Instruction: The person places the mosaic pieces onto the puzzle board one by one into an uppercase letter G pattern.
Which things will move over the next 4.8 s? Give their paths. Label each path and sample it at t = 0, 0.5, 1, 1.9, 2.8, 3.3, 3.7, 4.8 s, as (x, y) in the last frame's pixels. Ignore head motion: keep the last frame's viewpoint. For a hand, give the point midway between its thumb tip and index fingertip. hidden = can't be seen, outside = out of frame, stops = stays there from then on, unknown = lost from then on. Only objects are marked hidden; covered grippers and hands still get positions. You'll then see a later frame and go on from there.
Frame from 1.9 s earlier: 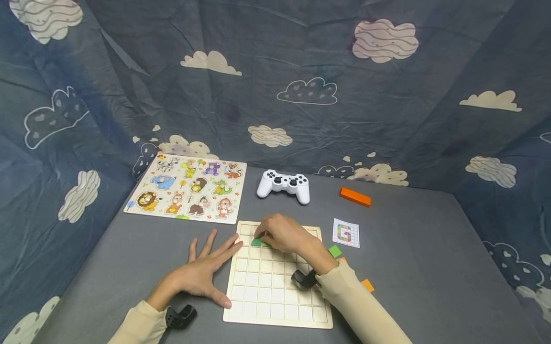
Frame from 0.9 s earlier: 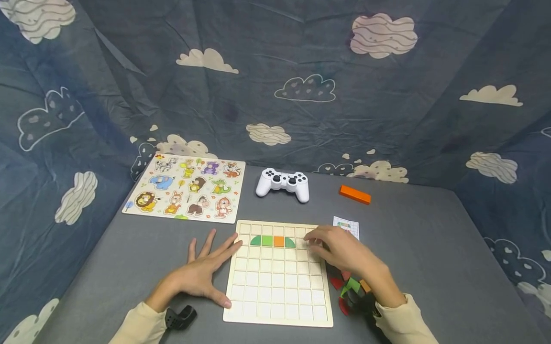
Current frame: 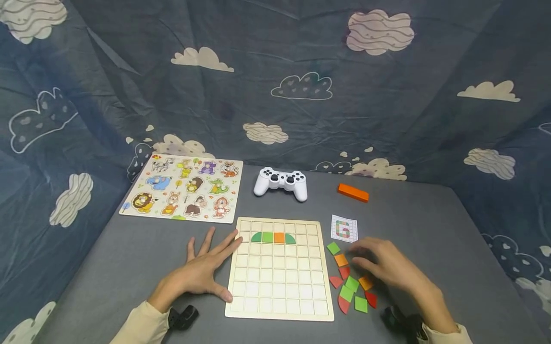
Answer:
light green square tile: (333, 248) (333, 248) (332, 248) (322, 245) (265, 243) (257, 247) stops
right hand: (356, 256) (342, 247) (339, 247) (327, 243) (275, 238) (266, 242) (267, 246) (270, 248)

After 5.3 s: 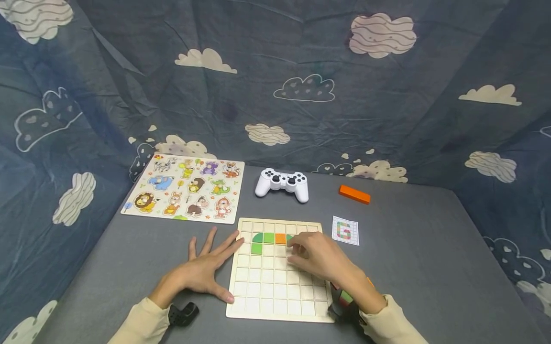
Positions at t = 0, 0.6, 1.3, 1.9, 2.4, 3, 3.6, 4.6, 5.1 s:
orange square tile: hidden hidden (366, 283) (364, 274) (361, 269) (346, 265) (318, 263) (278, 259) (261, 257)
right hand: (296, 252) (337, 259) (366, 277) (368, 275) (365, 270) (351, 267) (323, 265) (285, 260) (267, 257)

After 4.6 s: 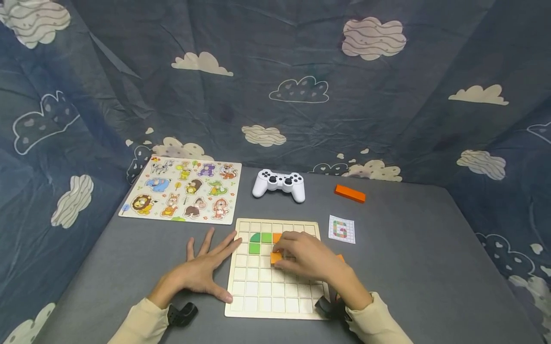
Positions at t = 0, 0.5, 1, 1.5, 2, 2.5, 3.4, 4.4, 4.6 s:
orange square tile: (275, 258) (258, 256) (255, 260) stops
right hand: (282, 259) (265, 256) (263, 259) (260, 260) (262, 258) (264, 257) (303, 258) (345, 292) (348, 293)

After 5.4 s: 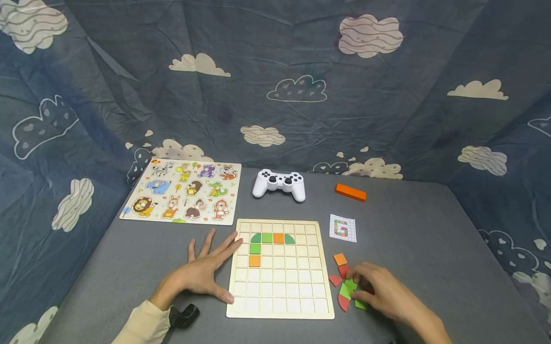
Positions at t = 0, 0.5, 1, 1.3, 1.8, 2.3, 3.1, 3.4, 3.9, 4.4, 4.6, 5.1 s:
light green square tile: (350, 285) (352, 282) (354, 277) (354, 272) (333, 264) (303, 262) (268, 265) (259, 269) (256, 274) stops
right hand: (354, 286) (356, 282) (358, 279) (357, 273) (339, 265) (311, 262) (276, 265) (268, 268) (264, 273) (262, 275) (262, 273) (289, 266)

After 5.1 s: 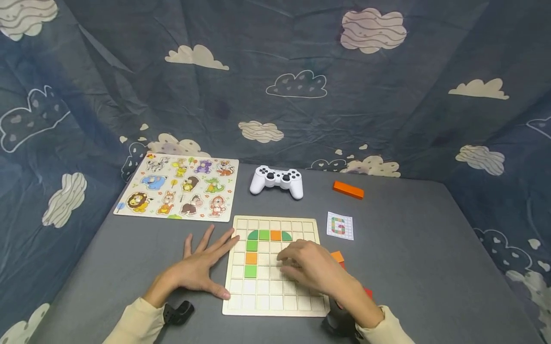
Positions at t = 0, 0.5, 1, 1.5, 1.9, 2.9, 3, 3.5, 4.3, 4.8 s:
red quarter-circle tile: (341, 269) (341, 269) (341, 269) (341, 269) (343, 269) (328, 262) (323, 260) (297, 259) (267, 264) (256, 273)
right hand: (287, 264) (328, 268) (345, 269) (345, 269) (347, 270) (333, 262) (329, 260) (306, 257) (276, 263) (266, 270)

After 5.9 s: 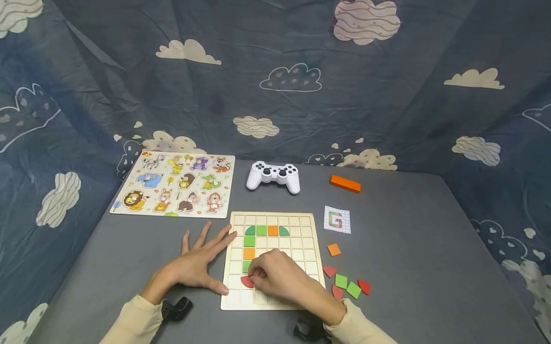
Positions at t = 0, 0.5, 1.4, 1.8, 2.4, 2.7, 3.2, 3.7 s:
right hand: (262, 276) (259, 279) (274, 270) (309, 259) (339, 270) (347, 280) stops

